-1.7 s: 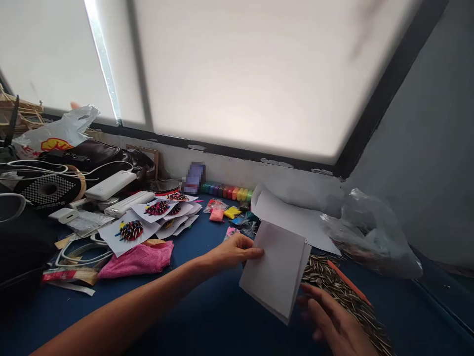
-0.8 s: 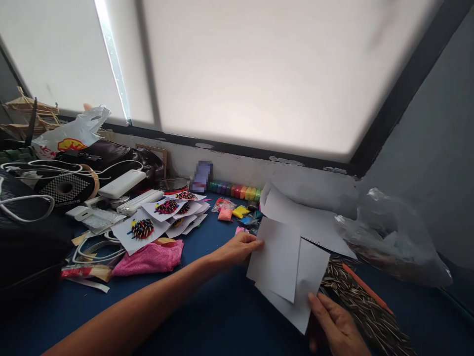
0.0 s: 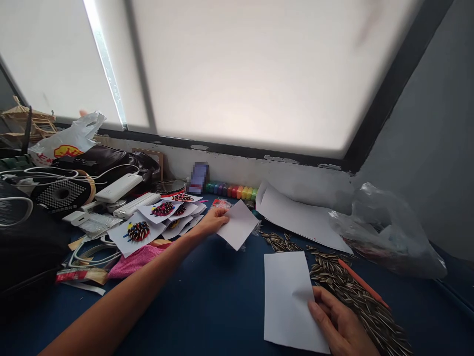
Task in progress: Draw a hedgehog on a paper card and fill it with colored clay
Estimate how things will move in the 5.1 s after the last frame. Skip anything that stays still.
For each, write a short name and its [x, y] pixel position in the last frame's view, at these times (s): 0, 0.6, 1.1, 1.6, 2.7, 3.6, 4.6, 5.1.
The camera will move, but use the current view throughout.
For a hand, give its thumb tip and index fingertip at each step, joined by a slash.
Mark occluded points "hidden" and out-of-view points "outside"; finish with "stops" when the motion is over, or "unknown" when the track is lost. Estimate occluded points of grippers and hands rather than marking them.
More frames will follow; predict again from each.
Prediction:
white paper card for the sketch: [292, 300] [292, 302] [295, 286] [270, 278] [255, 317] [260, 332] [250, 330] [250, 330]
blank white paper cards: [238, 224] [215, 241] [202, 239] stops
black pen: hidden hidden hidden hidden [347, 274] [275, 276] [272, 281] [270, 293]
left hand: [231, 224]/[234, 221] [253, 252]/[255, 253] [276, 248]/[274, 243] [265, 247]/[266, 245] [236, 282]/[237, 281] [248, 282]/[251, 281] [241, 292]/[244, 286] [235, 291]/[243, 287]
right hand: [302, 297]/[293, 294] [304, 299]/[298, 296] [311, 292]/[303, 292] [288, 309]/[298, 337] [346, 283]/[348, 299] [266, 274]/[267, 293] [256, 279]/[250, 286] [245, 289]/[249, 307]

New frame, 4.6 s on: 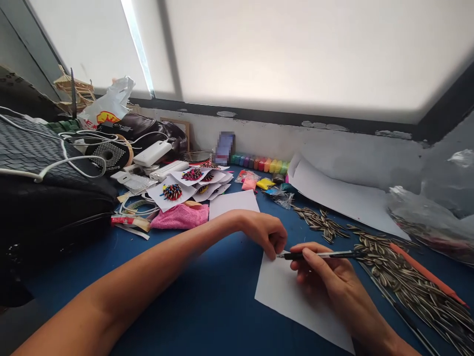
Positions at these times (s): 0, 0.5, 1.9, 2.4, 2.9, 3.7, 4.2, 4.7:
black pen: [317, 255] [314, 266] [312, 272] [312, 271] [312, 272] [312, 270] [313, 273] [316, 273]
left hand: [274, 261]/[277, 256] [268, 259]/[276, 256] [268, 263]/[276, 255] [269, 266]/[276, 255] [270, 266]/[276, 256] [267, 274]/[277, 257] stops
right hand: [298, 250]/[287, 256] [285, 258]/[286, 276] [282, 266]/[280, 280] [283, 267]/[281, 281] [282, 265]/[280, 279] [282, 266]/[280, 278] [282, 266]/[281, 280] [286, 268]/[287, 283]

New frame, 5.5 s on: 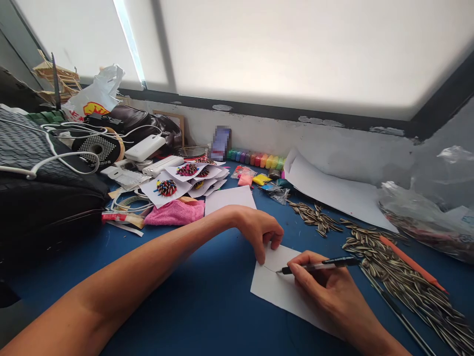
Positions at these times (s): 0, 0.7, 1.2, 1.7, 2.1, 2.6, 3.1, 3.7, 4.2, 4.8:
black pen: [318, 265] [320, 266] [320, 265] [318, 263] [319, 263] [324, 276] [324, 268] [326, 267] [327, 271] [335, 269]
left hand: [262, 267]/[272, 250] [263, 266]/[273, 250] [264, 272]/[273, 250] [265, 272]/[272, 250] [264, 273]/[272, 250] [274, 267]/[282, 258] [266, 281]/[281, 261] [265, 281]/[284, 259] stops
right hand: [288, 262]/[289, 279] [290, 263]/[291, 278] [291, 262]/[291, 278] [290, 257]/[290, 275] [292, 258]/[291, 273] [292, 269]/[288, 272] [294, 263]/[291, 268] [296, 262]/[292, 266] [296, 264]/[293, 265] [305, 262]/[303, 270]

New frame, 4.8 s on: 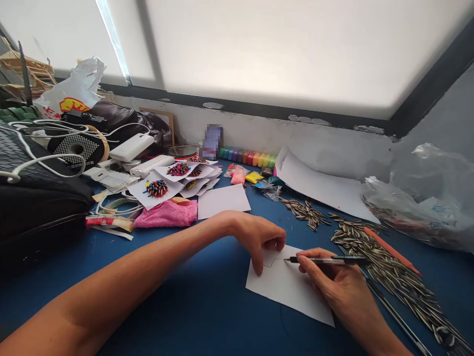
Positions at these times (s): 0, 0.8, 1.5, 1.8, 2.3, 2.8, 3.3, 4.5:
black pen: [324, 260] [357, 278] [333, 286] [306, 274] [303, 269] [302, 268] [302, 268] [304, 263]
left hand: [259, 277]/[278, 253] [259, 278]/[278, 253] [256, 272]/[278, 253] [256, 262]/[277, 253] stops
right hand: [297, 255]/[296, 263] [322, 272]/[322, 292] [295, 278]/[290, 278] [276, 268]/[269, 269] [274, 264]/[268, 263] [272, 264]/[266, 264] [274, 263]/[267, 264] [275, 262]/[273, 273]

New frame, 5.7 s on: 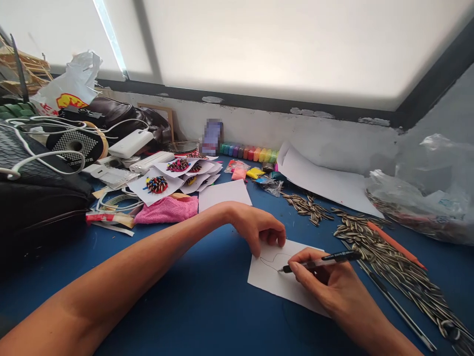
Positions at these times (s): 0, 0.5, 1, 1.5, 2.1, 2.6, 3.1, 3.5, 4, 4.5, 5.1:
black pen: [319, 262] [324, 265] [327, 264] [331, 264] [339, 258] [333, 263] [316, 270] [314, 268] [321, 266] [327, 267] [332, 266]
left hand: [258, 258]/[280, 250] [261, 269]/[280, 250] [261, 269]/[280, 249] [260, 269]/[280, 250] [260, 269]/[280, 250] stops
right hand: [289, 262]/[288, 276] [292, 263]/[290, 276] [298, 264]/[299, 284] [305, 267]/[316, 286] [315, 263]/[329, 280] [303, 262]/[302, 278] [286, 267]/[280, 268] [284, 264]/[278, 266] [289, 265]/[285, 274] [298, 266]/[296, 284] [305, 268]/[311, 289]

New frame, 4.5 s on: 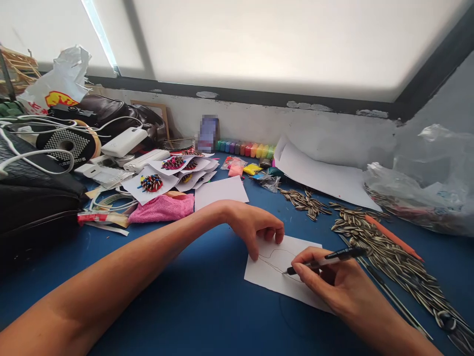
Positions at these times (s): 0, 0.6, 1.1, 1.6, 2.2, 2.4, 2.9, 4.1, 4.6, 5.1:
black pen: [324, 261] [329, 260] [338, 256] [341, 253] [340, 265] [331, 286] [328, 274] [324, 277] [324, 283] [339, 296]
left hand: [256, 262]/[277, 245] [255, 262]/[277, 245] [255, 262]/[277, 245] [256, 261]/[277, 245] [266, 248]/[280, 242] stops
right hand: [295, 261]/[294, 279] [302, 263]/[308, 283] [312, 262]/[321, 282] [315, 259]/[324, 280] [303, 258]/[298, 267] [291, 273]/[286, 277] [290, 258]/[289, 265] [286, 261]/[284, 268] [284, 266]/[282, 278] [297, 272]/[300, 292]

